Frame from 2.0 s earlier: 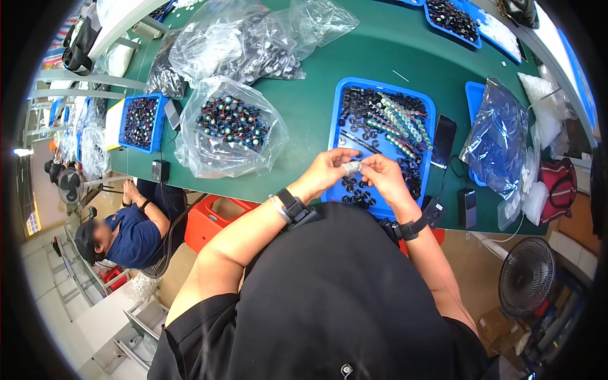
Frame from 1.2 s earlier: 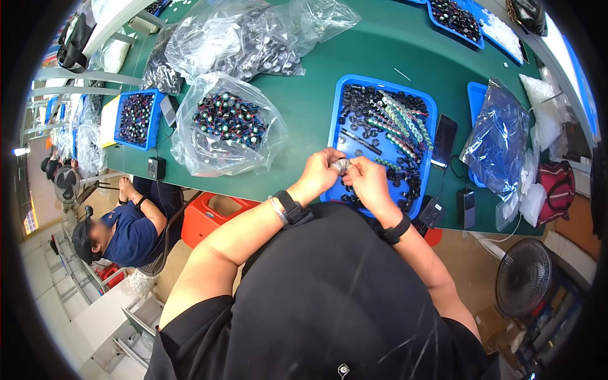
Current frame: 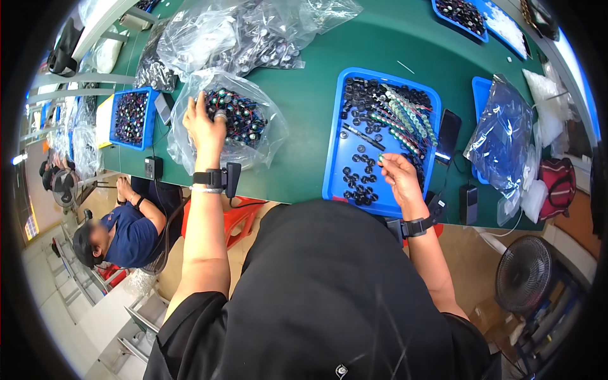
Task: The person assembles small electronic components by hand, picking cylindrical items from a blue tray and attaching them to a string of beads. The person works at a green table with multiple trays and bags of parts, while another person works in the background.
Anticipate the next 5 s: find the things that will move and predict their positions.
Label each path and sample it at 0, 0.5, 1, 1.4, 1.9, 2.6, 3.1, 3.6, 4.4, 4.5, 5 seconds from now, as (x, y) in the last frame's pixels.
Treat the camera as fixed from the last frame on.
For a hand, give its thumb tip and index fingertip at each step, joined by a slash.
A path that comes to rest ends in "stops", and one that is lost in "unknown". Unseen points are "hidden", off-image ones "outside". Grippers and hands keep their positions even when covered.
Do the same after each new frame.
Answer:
small black round cap: hidden hidden (368, 166) (362, 163) (361, 163) (363, 163) (337, 151) (303, 145) hidden hidden hidden
small green circuit boards with wires: (381, 160) (382, 171) (375, 166) (371, 163) (369, 164) (373, 163) (379, 156) (374, 158) (382, 167) (383, 167) (379, 163)
left hand: (216, 112)/(204, 95) (350, 160)/(354, 151) (367, 172)/(367, 160) (363, 171)/(364, 156) (362, 173)/(364, 157) (364, 173)/(365, 158) (339, 152)/(339, 149) (304, 145)/(306, 140) (363, 151)/(361, 140) (363, 149)/(361, 140) (363, 168)/(372, 155)
right hand: (385, 160)/(383, 157) (385, 174)/(383, 171) (378, 166)/(374, 163) (375, 164)/(373, 160) (371, 166)/(368, 163) (368, 166)/(370, 160) (377, 157)/(374, 150) (377, 153)/(373, 153) (388, 170)/(385, 165) (389, 171)/(386, 167) (384, 165)/(381, 159)

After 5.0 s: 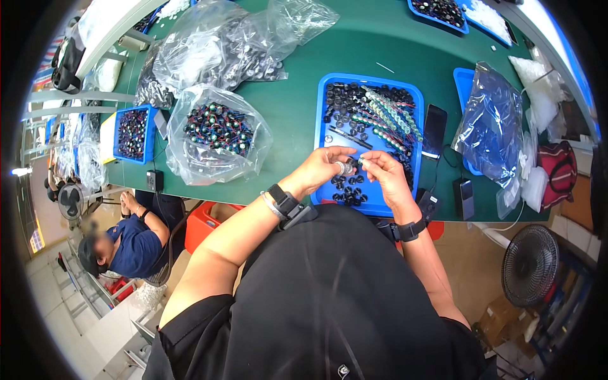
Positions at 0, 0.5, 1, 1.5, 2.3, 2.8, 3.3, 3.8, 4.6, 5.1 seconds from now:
black tweezers: (351, 138) (351, 138) (351, 138) (351, 138) (351, 138) (342, 136) (305, 163) (292, 164) (349, 141) (349, 141)
small black round cap: (351, 162) (346, 160) (344, 161) (344, 163) (293, 158) (297, 160) (300, 161) (304, 162) (312, 162) (316, 169)
small green circuit boards with wires: (361, 161) (352, 159) (348, 162) (349, 163) (374, 158) hidden hidden hidden hidden hidden
left hand: (346, 168)/(355, 155) (342, 162)/(347, 151) (342, 171)/(348, 154) (343, 171)/(346, 155) (293, 158)/(294, 155) (300, 164)/(296, 154) (298, 170)/(298, 156) (297, 169)/(298, 158) (313, 173)/(313, 156) (314, 174)/(316, 160)
right hand: (366, 163)/(363, 158) (356, 161)/(354, 156) (349, 164)/(347, 158) (351, 165)/(351, 158) (378, 156)/(378, 154) (350, 143)/(352, 139) (318, 169)/(318, 163) (302, 177)/(302, 171) (317, 157)/(313, 155) (320, 164)/(314, 162)

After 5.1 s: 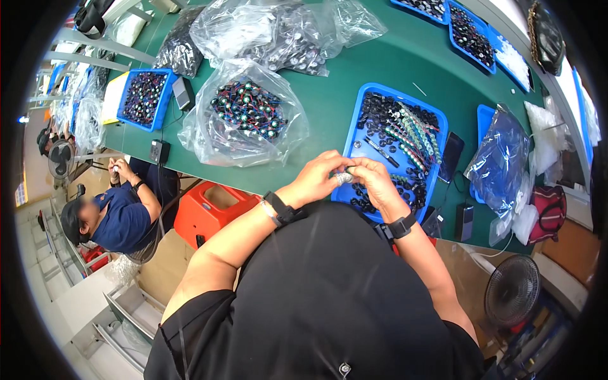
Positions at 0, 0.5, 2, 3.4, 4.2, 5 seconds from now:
small black round cap: (348, 172) (279, 122) hidden hidden hidden hidden
small black round cap: hidden hidden (374, 165) (367, 172) (322, 150) hidden
small green circuit boards with wires: hidden (389, 176) (384, 166) (372, 174) (386, 174) (388, 174)
left hand: (346, 176)/(350, 163) (280, 129)/(276, 111) (373, 171)/(377, 161) (364, 180)/(373, 167) (325, 151)/(326, 145) (342, 151)/(354, 137)
right hand: (352, 167)/(346, 164) (396, 181)/(399, 172) (388, 168)/(383, 166) (373, 176)/(373, 173) (385, 178)/(383, 173) (387, 177)/(386, 173)

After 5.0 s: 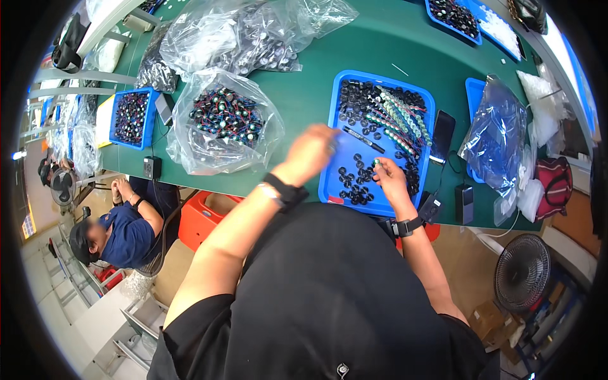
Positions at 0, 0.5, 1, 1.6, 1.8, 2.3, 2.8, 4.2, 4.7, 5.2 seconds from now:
small black round cap: hidden (349, 152) (355, 157) (356, 154) (355, 155) (335, 139) (224, 118) hidden hidden hidden
small green circuit boards with wires: (377, 162) (375, 163) (361, 157) (361, 156) (362, 159) (348, 163) (381, 165) (359, 161) (361, 157) (358, 163)
left hand: (322, 145)/(333, 129) (353, 157)/(350, 151) (355, 167)/(357, 149) (355, 164)/(357, 144) (354, 160)/(354, 145) (335, 142)/(334, 134) (224, 119)/(221, 113) (348, 158)/(355, 152) (351, 162)/(356, 148) (351, 160)/(352, 156)
right hand: (376, 166)/(375, 161) (379, 167)/(374, 161) (367, 160)/(364, 157) (365, 159)/(365, 158) (362, 159)/(362, 159) (352, 165)/(349, 164) (384, 164)/(381, 164) (363, 162)/(361, 159) (361, 158)/(361, 159) (356, 164)/(357, 163)

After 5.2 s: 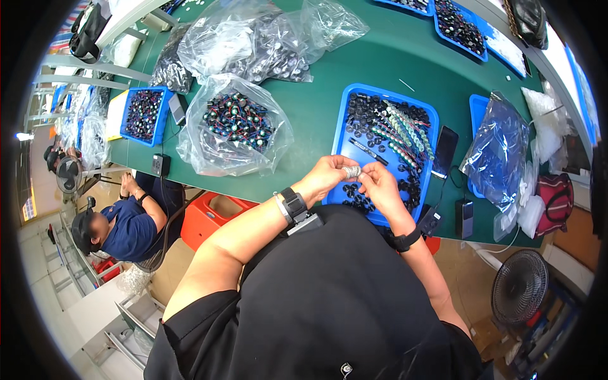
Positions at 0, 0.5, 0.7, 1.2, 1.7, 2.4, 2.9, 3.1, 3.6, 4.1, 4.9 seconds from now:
small black round cap: (355, 171) (309, 133) (262, 122) hidden hidden hidden hidden hidden hidden hidden hidden
small black round cap: hidden hidden hidden hidden hidden (368, 173) (366, 174) (362, 176) (337, 152) (249, 124) hidden
small green circuit boards with wires: (362, 174) (369, 171) (380, 174) (388, 180) (393, 184) (372, 172) (372, 176) (368, 178) (367, 172) (385, 175) (380, 186)
left hand: (356, 170)/(357, 166) (311, 130)/(309, 127) (260, 120)/(260, 114) (270, 119)/(277, 100) (361, 177)/(368, 171) (364, 180)/(372, 166) (365, 178)/(369, 167) (363, 176)/(363, 170) (337, 152)/(337, 144) (248, 124)/(248, 118) (349, 187)/(351, 182)
right hand: (361, 174)/(361, 174) (370, 171)/(368, 170) (382, 173)/(380, 172) (389, 178)/(388, 177) (395, 184)/(394, 182) (379, 174)/(376, 171) (372, 176)/(371, 174) (370, 180)/(366, 179) (369, 174)/(367, 173) (387, 177)/(385, 175) (383, 188)/(381, 183)

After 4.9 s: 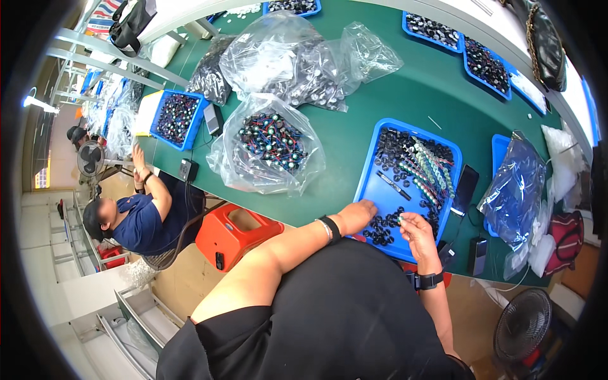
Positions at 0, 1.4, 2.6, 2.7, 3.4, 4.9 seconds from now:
black tweezers: (393, 185) (393, 185) (379, 184) (374, 183) (350, 188) (384, 170)
small black round cap: hidden (391, 197) (345, 184) (345, 184) (346, 184) (364, 197)
small green circuit boards with wires: (401, 218) (395, 196) hidden hidden hidden hidden
left hand: (371, 217)/(373, 212) (391, 202)/(392, 191) (336, 187)/(337, 175) (336, 189)/(337, 177) (342, 192)/(345, 180) (361, 205)/(364, 192)
right hand: (404, 221)/(403, 216) (392, 203)/(396, 196) (381, 192)/(386, 190) (377, 192)/(382, 191) (354, 195)/(360, 194) (367, 197)/(362, 195)

